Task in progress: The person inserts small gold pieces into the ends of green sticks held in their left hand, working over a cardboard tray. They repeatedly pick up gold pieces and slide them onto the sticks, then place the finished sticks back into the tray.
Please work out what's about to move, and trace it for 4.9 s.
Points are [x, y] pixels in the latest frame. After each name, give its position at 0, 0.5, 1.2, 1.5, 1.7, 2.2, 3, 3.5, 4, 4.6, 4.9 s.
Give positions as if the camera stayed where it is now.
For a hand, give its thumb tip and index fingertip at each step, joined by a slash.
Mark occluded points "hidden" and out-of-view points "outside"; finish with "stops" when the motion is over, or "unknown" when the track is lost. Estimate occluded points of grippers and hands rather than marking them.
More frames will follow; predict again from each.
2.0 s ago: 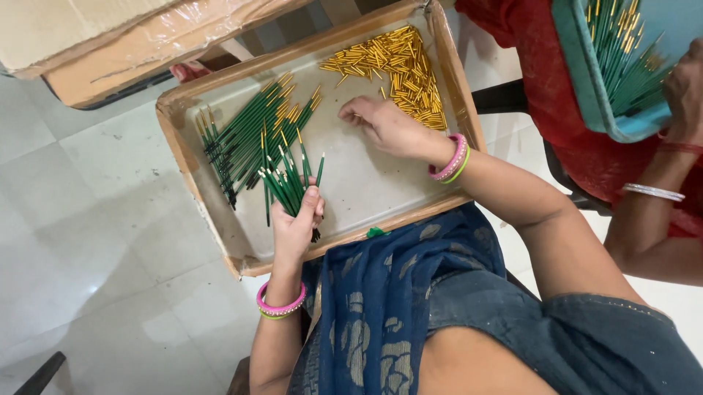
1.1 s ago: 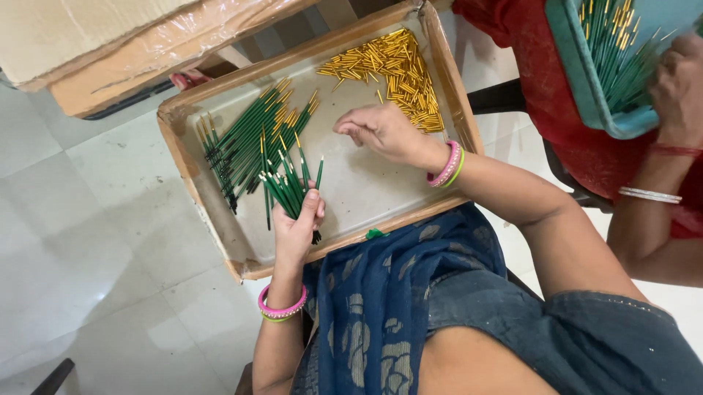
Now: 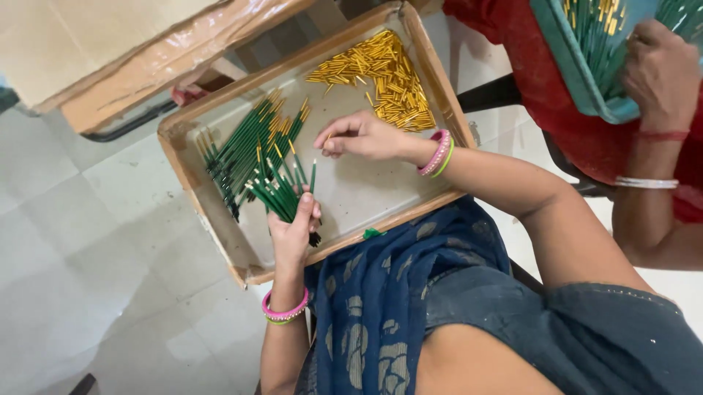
bundle of green sticks: [281, 200] [288, 201] [262, 205] [284, 199] [289, 201] [295, 205] [322, 195] [307, 183] [305, 183] [299, 179] [297, 187]
green stick: [313, 179] [316, 184] [363, 186] [363, 186] [363, 186] [363, 186] hidden hidden hidden hidden hidden
green stick: hidden hidden hidden [311, 179] [319, 184] [323, 194] hidden hidden hidden hidden hidden
small gold tube: [326, 140] [328, 161] [314, 150] hidden hidden hidden hidden hidden hidden hidden hidden
left hand: [308, 196]/[307, 189] [316, 197]/[317, 189] [282, 195]/[292, 190] [305, 194]/[304, 186] [311, 195]/[315, 192] [316, 199]/[319, 194] [336, 195]/[337, 182] [322, 184]/[321, 189] [314, 183]/[307, 183] [312, 182]/[317, 184] [313, 188]/[320, 185]
right hand: [330, 146]/[319, 147] [328, 158]/[324, 163] [359, 137]/[343, 115] [341, 147]/[333, 142] [332, 145]/[322, 150] [322, 180]/[324, 184] [417, 20]/outside [395, 91]/[374, 89] [398, 86]/[382, 84] [378, 94]/[374, 88] [374, 101]/[368, 92]

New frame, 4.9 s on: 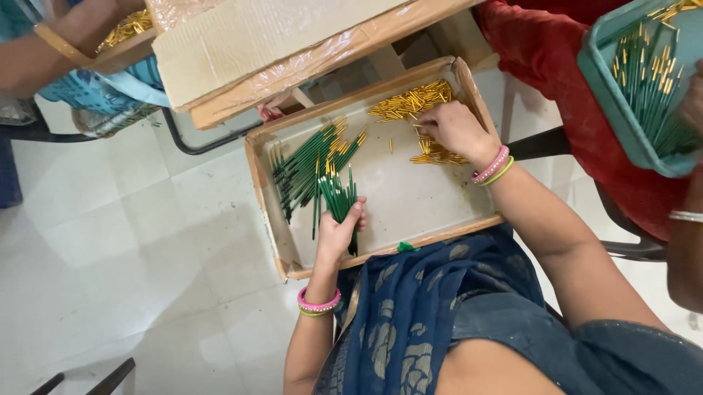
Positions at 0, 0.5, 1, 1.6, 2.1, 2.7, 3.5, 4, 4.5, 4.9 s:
bundle of green sticks: [341, 201] [329, 213] [333, 216] [328, 211] [334, 212] [335, 215] [335, 212] [339, 213] [347, 210] [331, 211]
green stick: hidden [357, 197] [361, 201] [348, 185] [348, 185] [348, 185] [348, 185] hidden hidden hidden
small gold tube: hidden [370, 165] [368, 187] [351, 166] [351, 166] [351, 166] [351, 166] hidden hidden hidden
small gold tube: hidden hidden hidden hidden [384, 153] [377, 171] [367, 170] [367, 170] [367, 170] hidden
left hand: [355, 203]/[362, 202] [350, 208]/[351, 199] [356, 210]/[357, 202] [342, 210]/[349, 207] [354, 211]/[357, 203] [358, 213]/[361, 205] [348, 204]/[346, 199] [356, 216]/[360, 209] [357, 215]/[359, 210] [355, 210]/[356, 203]
right hand: [421, 132]/[416, 124] [377, 158]/[368, 161] [369, 184]/[370, 188] [397, 162]/[396, 158] [387, 155]/[379, 156] [383, 163]/[380, 166] [407, 161]/[392, 148] [421, 138]/[414, 127] [417, 148]/[418, 147] [383, 162]/[375, 165]

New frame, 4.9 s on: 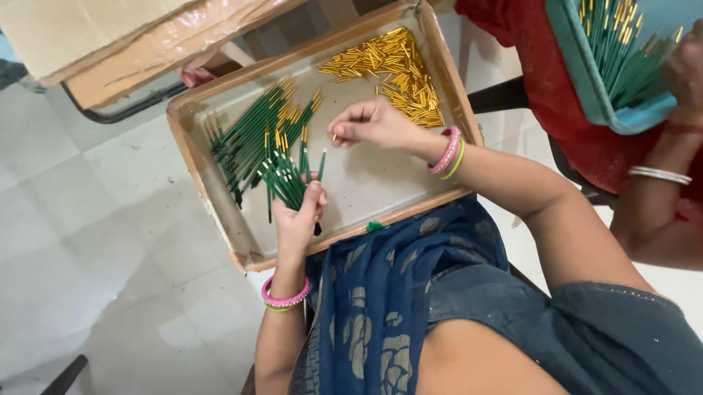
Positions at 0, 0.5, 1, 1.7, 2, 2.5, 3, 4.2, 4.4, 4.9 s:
bundle of green sticks: [288, 187] [290, 194] [283, 192] [284, 187] [289, 188] [293, 190] [293, 184] [293, 185] [302, 186] [277, 188]
green stick: [321, 168] [328, 178] [313, 182] hidden hidden hidden hidden hidden hidden hidden
green stick: hidden hidden hidden hidden hidden hidden hidden [328, 171] [332, 170] [314, 161]
small gold tube: [334, 137] [335, 159] [318, 150] hidden hidden hidden hidden hidden hidden hidden
small gold tube: hidden hidden hidden hidden [330, 144] [324, 159] [313, 134] hidden hidden hidden
left hand: [314, 184]/[315, 176] [321, 191]/[323, 184] [298, 183]/[299, 182] [307, 186]/[308, 180] [314, 186]/[317, 178] [316, 188]/[318, 186] [308, 183]/[320, 184] [323, 186]/[323, 176] [327, 185]/[327, 176] [297, 183]/[301, 176]
right hand: [340, 128]/[332, 131] [334, 156]/[338, 161] [362, 118]/[348, 106] [352, 118]/[347, 110] [335, 139]/[326, 144] [323, 166]/[324, 169] [383, 114]/[376, 105] [337, 145]/[334, 150] [337, 151]/[340, 155] [385, 112]/[378, 104]

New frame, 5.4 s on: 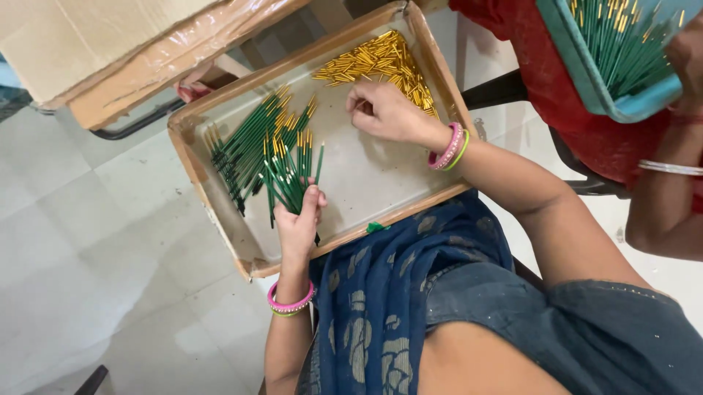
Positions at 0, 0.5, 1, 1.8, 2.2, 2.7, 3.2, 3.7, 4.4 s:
bundle of green sticks: [290, 190] [286, 193] [294, 197] [291, 190] [288, 194] [294, 197] [279, 191] [309, 184] [308, 171]
green stick: [319, 167] [327, 170] [322, 177] [337, 132] [337, 132] [337, 132] [329, 133] [331, 137] hidden
small gold tube: hidden [334, 142] [334, 124] [333, 92] [333, 92] [333, 92] [332, 96] hidden hidden
left hand: [311, 187]/[313, 179] [313, 188]/[316, 184] [311, 188]/[313, 185] [312, 188]/[309, 179] [317, 190]/[319, 180] [320, 191]/[320, 182] [293, 185]/[303, 179] [328, 183]/[341, 184] [324, 168]/[335, 170]
right hand: [356, 117]/[353, 111] [340, 136]/[331, 139] [323, 175]/[327, 171] [369, 123]/[366, 119] [338, 144]/[329, 148] [322, 167]/[326, 169] [347, 156]/[332, 147] [352, 113]/[330, 100] [357, 122]/[358, 116]

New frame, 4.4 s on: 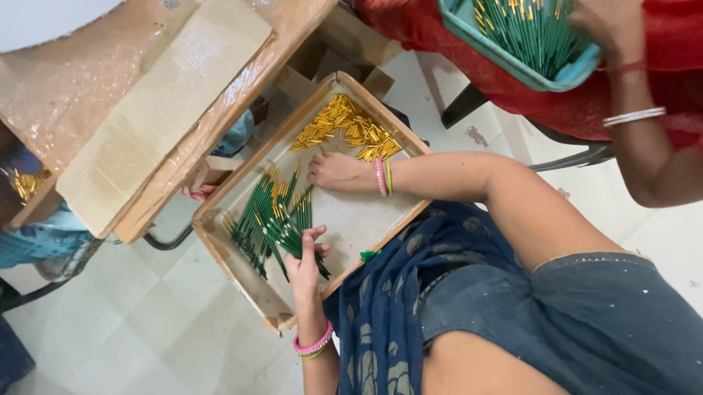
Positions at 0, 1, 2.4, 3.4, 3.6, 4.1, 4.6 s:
bundle of green sticks: [292, 241] [271, 260] [273, 267] [267, 289] [294, 260] [277, 266] [267, 269]
small gold tube: hidden hidden hidden hidden hidden [291, 197] [286, 213]
left hand: [305, 234]/[317, 231] [287, 250]/[295, 244] [295, 253]/[304, 245] [273, 267]/[284, 259] [309, 257]/[315, 252] [292, 259]/[298, 256] [281, 260]/[290, 256]
right hand: [321, 183]/[321, 178] [314, 218]/[305, 217] [291, 219]/[277, 220] [314, 179]/[291, 176] [317, 171]/[307, 168] [297, 200]/[292, 200] [285, 202]/[283, 211]

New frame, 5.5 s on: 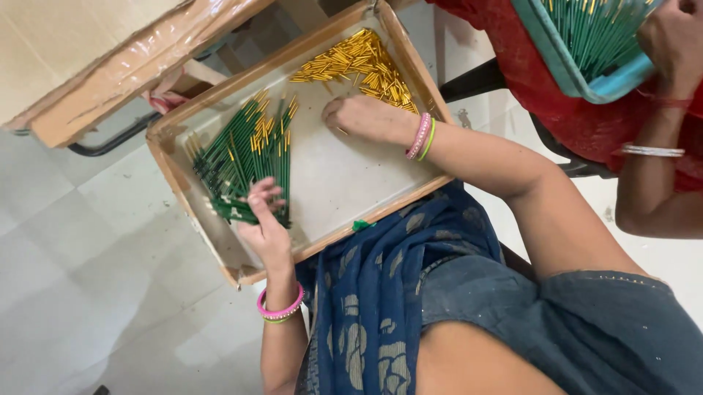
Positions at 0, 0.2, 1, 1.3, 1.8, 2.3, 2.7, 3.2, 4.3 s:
bundle of green sticks: [239, 210] [280, 193] [275, 193] [276, 196] [283, 200] [292, 195] [271, 199] [285, 192] [276, 198]
small gold tube: hidden hidden hidden hidden [314, 161] [309, 175] [299, 134] hidden hidden
left hand: [252, 194]/[263, 184] [291, 193]/[301, 191] [289, 194]/[290, 185] [293, 196]/[297, 188] [298, 201]/[304, 193] [305, 194]/[308, 193] [286, 197]/[295, 193] [298, 196]/[301, 186] [304, 196]/[304, 185]
right hand: [339, 130]/[331, 127] [342, 127]/[342, 124] [336, 144]/[334, 138] [329, 146]/[325, 145] [318, 149]/[308, 155] [309, 183]/[317, 180] [348, 124]/[350, 123] [348, 127]/[336, 120] [312, 148]/[304, 153]

